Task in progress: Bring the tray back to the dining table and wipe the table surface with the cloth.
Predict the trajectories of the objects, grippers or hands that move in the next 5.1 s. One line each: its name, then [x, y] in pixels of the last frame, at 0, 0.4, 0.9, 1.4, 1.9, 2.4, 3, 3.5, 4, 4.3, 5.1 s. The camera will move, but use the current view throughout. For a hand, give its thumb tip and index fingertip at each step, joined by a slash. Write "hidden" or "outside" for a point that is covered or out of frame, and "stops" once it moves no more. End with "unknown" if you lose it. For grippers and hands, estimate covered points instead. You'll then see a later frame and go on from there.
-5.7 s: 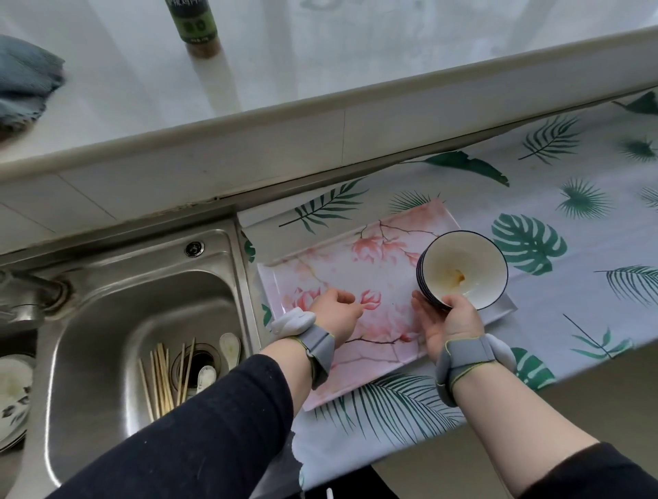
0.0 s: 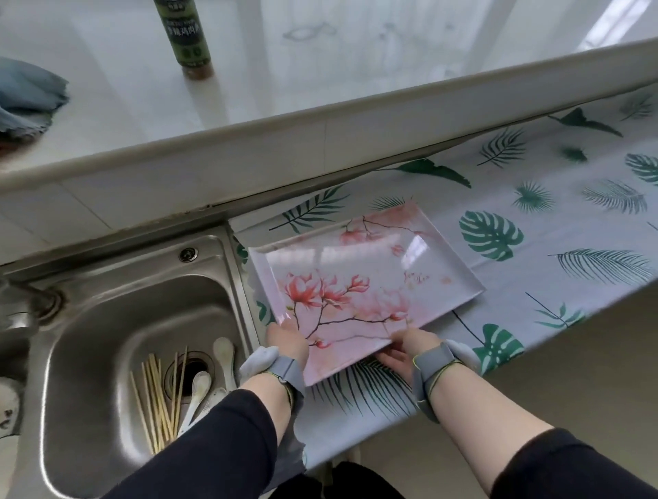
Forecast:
pink floral tray: [362, 286] [375, 290] [530, 340] outside outside hidden hidden hidden hidden hidden hidden
left hand: [281, 320]/[281, 329] [293, 294]/[289, 314] [424, 296]/[417, 309] outside outside outside unknown
right hand: [388, 343]/[384, 335] [406, 334]/[403, 325] [543, 411]/[550, 393] outside outside unknown

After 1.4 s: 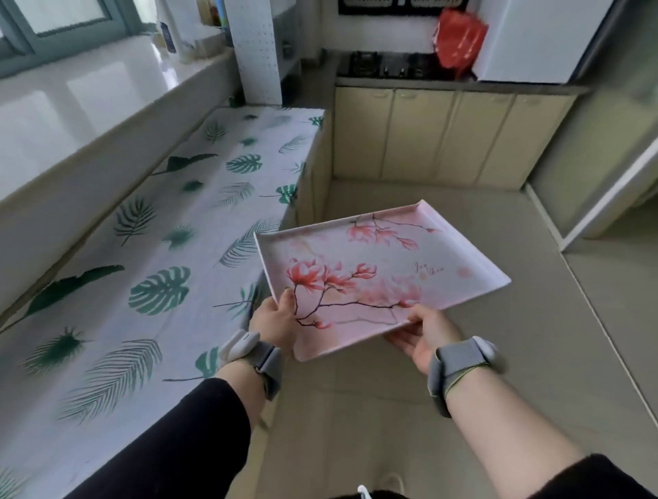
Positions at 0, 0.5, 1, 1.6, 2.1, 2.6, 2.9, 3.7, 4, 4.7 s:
pink floral tray: [372, 274] [540, 231] [634, 194] outside outside outside outside outside outside outside
left hand: [286, 286]/[291, 302] [457, 222]/[454, 239] [548, 174]/[542, 188] [638, 163]/[627, 178] outside outside outside outside outside outside
right hand: [408, 320]/[401, 304] [570, 265]/[568, 253] [644, 225]/[646, 215] outside outside outside outside outside outside outside

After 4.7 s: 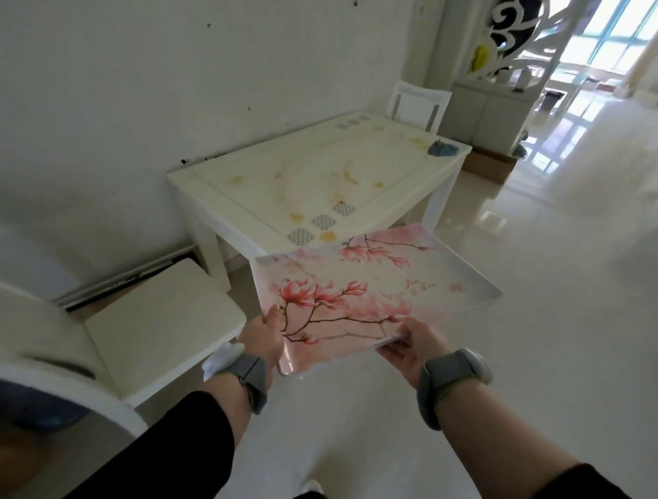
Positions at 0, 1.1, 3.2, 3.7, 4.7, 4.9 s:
pink floral tray: [368, 293] [389, 168] [383, 157] stops
gray-blue cleaning cloth: [443, 149] [443, 149] [443, 139] [439, 142] [356, 150] [341, 163]
left hand: [273, 301]/[277, 316] [349, 162]/[348, 177] [405, 150]/[398, 156] [403, 148]/[397, 152] [350, 166]/[334, 164] [333, 165]/[319, 163]
right hand: [395, 333]/[390, 321] [409, 166]/[408, 167] [431, 146]/[431, 148] [432, 147]/[434, 149] [350, 143]/[347, 139] [334, 153]/[329, 155]

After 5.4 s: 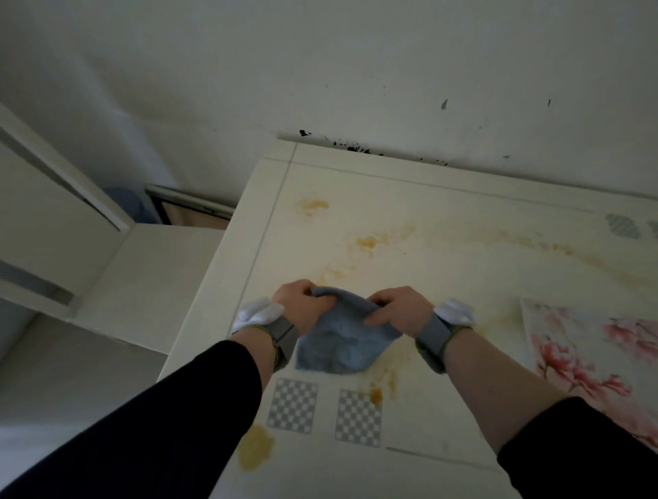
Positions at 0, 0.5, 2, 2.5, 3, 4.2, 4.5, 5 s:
gray-blue cleaning cloth: [343, 331] [373, 294] [392, 219] [365, 202] [322, 171] [292, 231] [279, 249] [278, 231]
left hand: [334, 293]/[324, 301] [326, 273]/[321, 265] [296, 210]/[290, 212] [278, 205]/[270, 189] [277, 204]/[270, 188] [235, 253]/[241, 237] [227, 269]/[232, 251] [240, 245]/[238, 232]
right hand: [363, 318]/[359, 308] [379, 284]/[396, 271] [372, 206]/[394, 192] [338, 189]/[355, 177] [301, 171]/[298, 154] [271, 237]/[261, 219] [257, 258]/[247, 238] [249, 241]/[247, 224]

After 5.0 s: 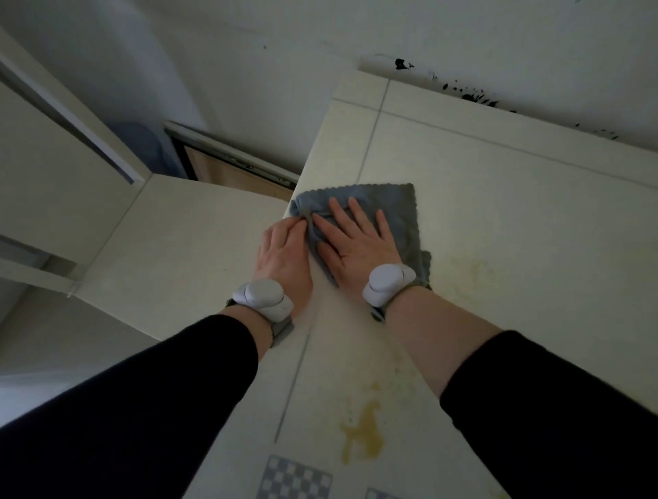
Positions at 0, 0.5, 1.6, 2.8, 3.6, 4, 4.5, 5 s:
gray-blue cleaning cloth: [365, 228] [383, 165] [437, 187] [522, 283] [535, 169] [551, 159] [571, 238] [537, 313]
left hand: [304, 246]/[300, 222] [336, 197]/[330, 163] [339, 197]/[333, 170] [461, 210]/[458, 191] [468, 201]/[460, 186] [474, 198]/[462, 187] [465, 202]/[460, 188] [409, 249]/[416, 233]
right hand: [319, 242]/[314, 211] [346, 172]/[341, 149] [394, 181]/[399, 158] [480, 278]/[478, 250] [512, 159]/[511, 139] [531, 146]/[536, 129] [529, 224]/[544, 199] [489, 295]/[503, 265]

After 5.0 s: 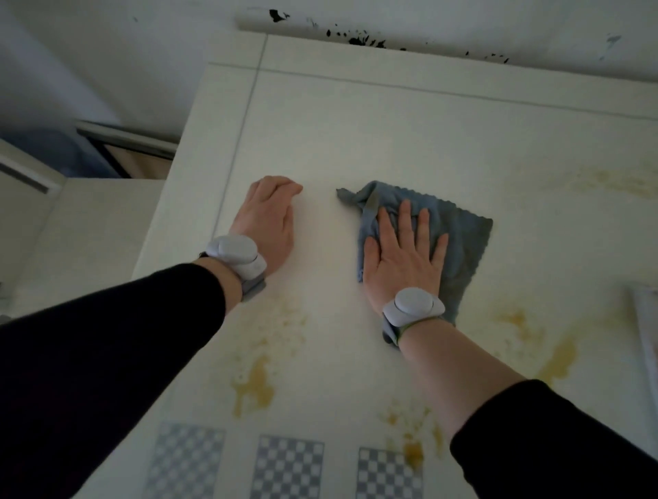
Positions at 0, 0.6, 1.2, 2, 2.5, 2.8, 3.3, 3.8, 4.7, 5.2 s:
gray-blue cleaning cloth: [419, 247] [316, 307] [187, 345] [357, 427] [472, 487] [349, 496] outside outside [504, 491] [525, 489]
left hand: [283, 204]/[293, 188] [149, 350]/[152, 320] [84, 414]/[92, 374] [190, 463]/[201, 421] outside/[174, 454] outside/[130, 487] outside outside/[205, 496] outside/[487, 455] outside/[637, 445]
right hand: [372, 238]/[386, 206] [257, 317]/[274, 277] [117, 386]/[124, 338] [316, 453]/[320, 399] [420, 460]/[456, 425] [297, 485]/[318, 434] outside outside/[257, 492] outside/[489, 459] outside

